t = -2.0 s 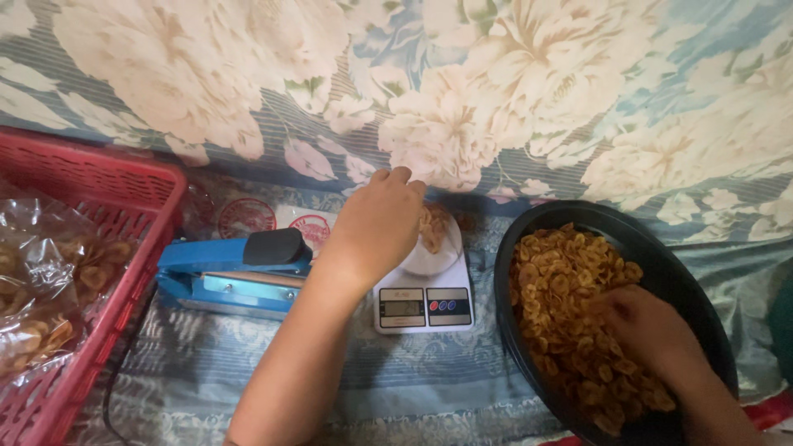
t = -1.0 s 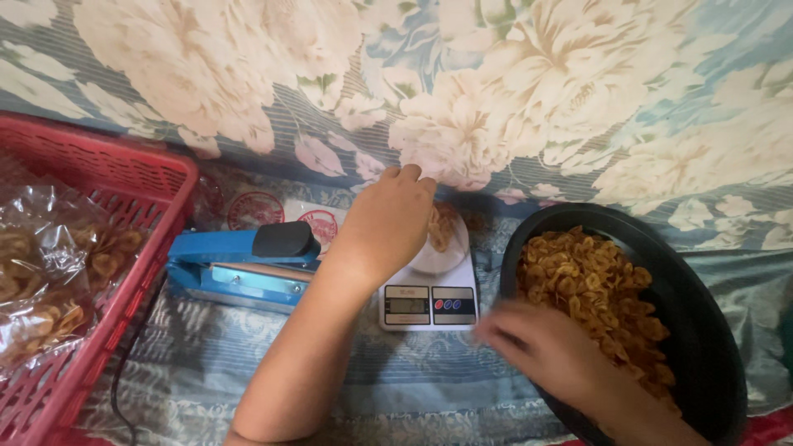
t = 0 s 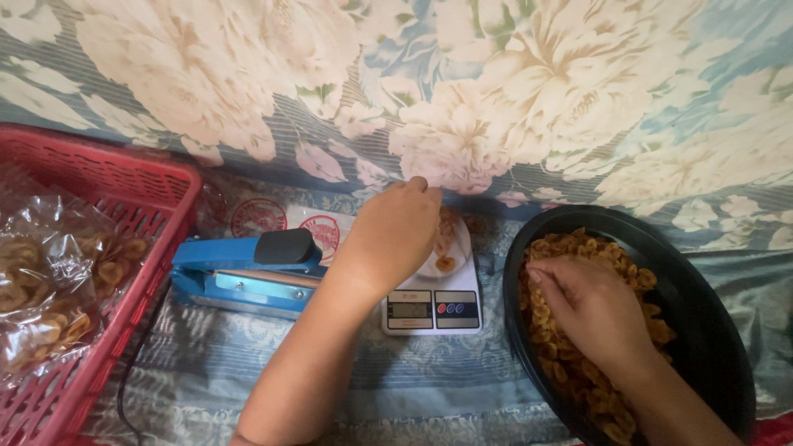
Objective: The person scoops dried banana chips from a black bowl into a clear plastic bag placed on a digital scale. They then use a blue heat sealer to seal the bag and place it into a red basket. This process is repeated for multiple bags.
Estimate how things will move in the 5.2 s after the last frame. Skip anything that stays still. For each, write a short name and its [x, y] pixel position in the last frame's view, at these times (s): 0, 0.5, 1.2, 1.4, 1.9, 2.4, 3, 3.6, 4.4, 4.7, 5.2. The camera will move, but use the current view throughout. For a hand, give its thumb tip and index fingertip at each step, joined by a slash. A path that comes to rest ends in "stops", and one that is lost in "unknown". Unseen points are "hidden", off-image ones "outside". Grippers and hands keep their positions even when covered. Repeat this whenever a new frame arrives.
clear plastic bag of banana chips: [445, 230] [446, 231] [479, 241] [482, 237] [490, 233] [505, 206] [520, 190] [499, 185] [475, 173] [477, 185] [478, 186]
left hand: [427, 222]/[427, 211] [426, 220]/[429, 210] [469, 253]/[491, 226] [469, 259]/[483, 246] [493, 233]/[498, 210] [505, 194]/[498, 154] [490, 168]/[481, 136] [462, 142]/[471, 142] [441, 138]/[444, 147] [447, 150]/[449, 147] [458, 145]/[459, 137]
right hand: [537, 277]/[536, 265] [490, 302]/[471, 280] [512, 224]/[504, 223] [516, 237]/[512, 229] [531, 223]/[527, 172] [566, 182]/[559, 182] [577, 166]/[562, 163] [558, 179]/[545, 168] [522, 160]/[500, 159] [530, 153]/[500, 151] [520, 155]/[492, 140]

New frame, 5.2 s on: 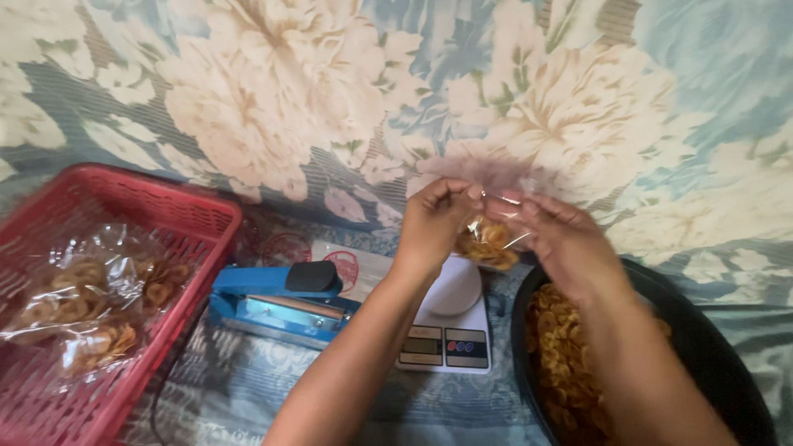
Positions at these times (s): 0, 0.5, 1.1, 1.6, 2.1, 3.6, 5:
clear plastic bag of banana chips: [492, 232] [447, 215] [294, 266] [287, 268] [285, 266] [290, 273] [295, 292]
left hand: [476, 198]/[477, 192] [411, 272]/[401, 249] [281, 331]/[262, 316] [276, 333]/[275, 323] [294, 336]/[273, 321] [262, 321]/[276, 328] [289, 318]/[304, 329]
right hand: [526, 208]/[504, 195] [447, 208]/[435, 203] [310, 338]/[273, 313] [303, 323]/[276, 294] [300, 324]/[263, 293] [325, 312]/[305, 283] [324, 288]/[297, 265]

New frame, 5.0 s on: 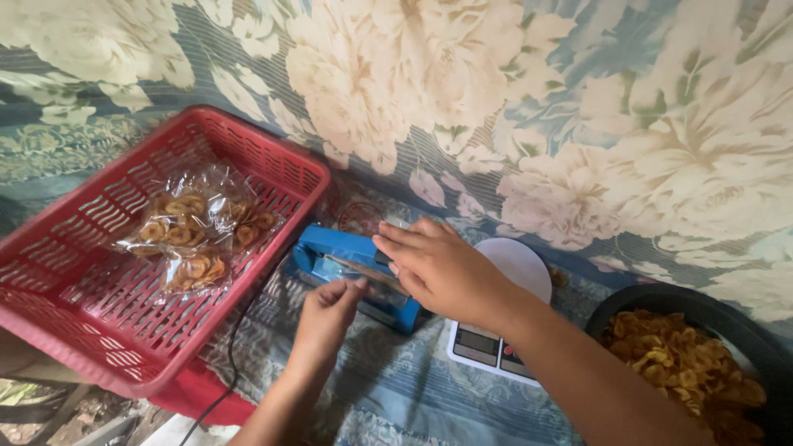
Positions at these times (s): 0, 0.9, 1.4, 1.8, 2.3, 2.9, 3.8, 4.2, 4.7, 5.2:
clear plastic bag of banana chips: [369, 260] [365, 243] [364, 241] [368, 244] [375, 245] [373, 244] [366, 247] [455, 296] [555, 280] [529, 296]
left hand: [359, 285]/[371, 298] [361, 289]/[372, 303] [361, 287]/[371, 301] [360, 287]/[371, 302] [355, 286]/[368, 299] [362, 289]/[373, 302] [366, 286]/[379, 296] [459, 293]/[470, 294] [524, 258]/[512, 230] [525, 286]/[530, 274]
right hand: [402, 272]/[378, 241] [397, 292]/[379, 254] [390, 282]/[375, 251] [401, 296]/[380, 263] [401, 296]/[385, 263] [400, 295]/[384, 265] [394, 286]/[379, 254] [493, 321]/[487, 249] [572, 293]/[556, 270] [549, 289]/[535, 276]

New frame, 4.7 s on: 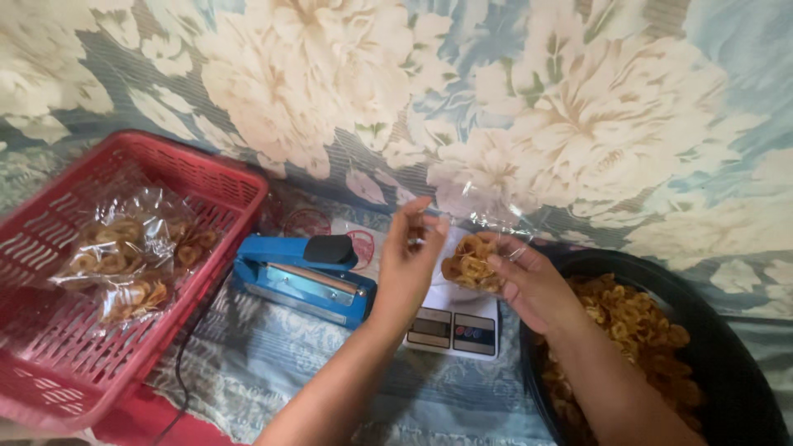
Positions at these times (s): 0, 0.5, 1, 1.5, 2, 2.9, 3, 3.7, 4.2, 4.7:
clear plastic bag of banana chips: [481, 250] [459, 266] [447, 279] [319, 283] [305, 278] [303, 273] [302, 275] [304, 271] [307, 258] [309, 257]
left hand: [443, 228]/[432, 207] [451, 255]/[456, 246] [439, 274]/[445, 265] [301, 308]/[307, 296] [301, 309]/[306, 301] [304, 314]/[298, 303] [303, 313]/[297, 303] [300, 311]/[291, 302] [304, 307]/[293, 299] [306, 307]/[294, 300]
right hand: [495, 259]/[481, 242] [475, 258]/[463, 249] [483, 246]/[464, 245] [345, 293]/[327, 275] [347, 315]/[311, 313] [340, 330]/[316, 276] [339, 328]/[315, 275] [354, 231]/[334, 203] [336, 286]/[319, 257] [342, 289]/[325, 264]

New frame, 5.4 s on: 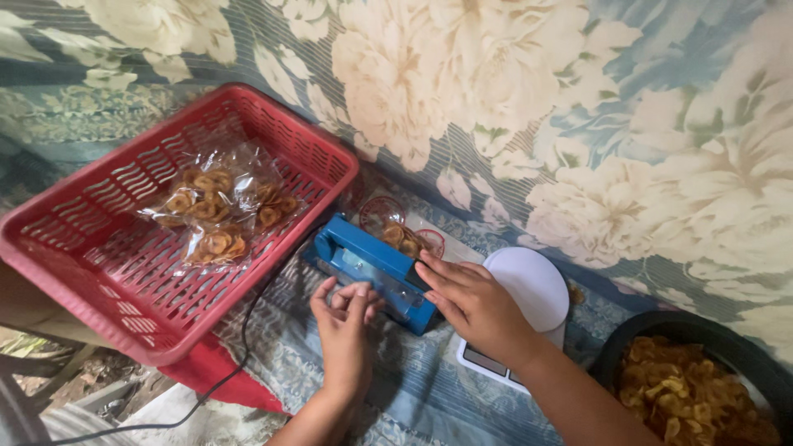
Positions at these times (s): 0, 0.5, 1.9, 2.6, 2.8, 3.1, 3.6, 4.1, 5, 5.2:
left hand: [358, 291]/[338, 279] [367, 297]/[342, 277] [383, 286]/[371, 278] [381, 283]/[365, 269] [382, 284]/[367, 269] [380, 284]/[359, 268] [381, 283]/[359, 269] [367, 284]/[374, 287] [382, 281]/[389, 292] [384, 284]/[390, 292]

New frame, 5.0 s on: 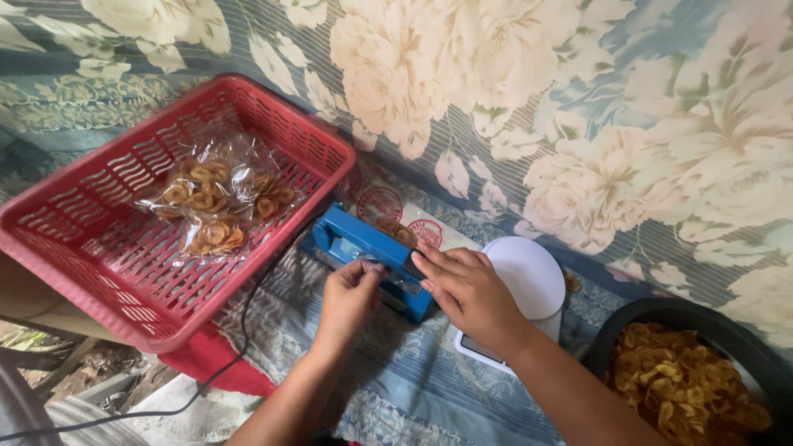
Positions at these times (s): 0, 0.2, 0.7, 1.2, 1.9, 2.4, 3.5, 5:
clear plastic bag of banana chips: [392, 237] [393, 239] [388, 247] [400, 251] [604, 301] [593, 306] [255, 147] [288, 169]
left hand: [378, 266]/[385, 277] [380, 269]/[386, 277] [381, 259]/[391, 264] [413, 243]/[418, 260] [609, 278]/[603, 231] [597, 304]/[611, 282] [244, 94]/[206, 74] [588, 245]/[550, 182]
right hand: [424, 288]/[415, 255] [427, 287]/[417, 256] [424, 259]/[417, 219] [498, 292]/[500, 245] [611, 311]/[600, 284] [601, 303]/[590, 291] [512, 294]/[503, 279] [635, 229]/[630, 223]

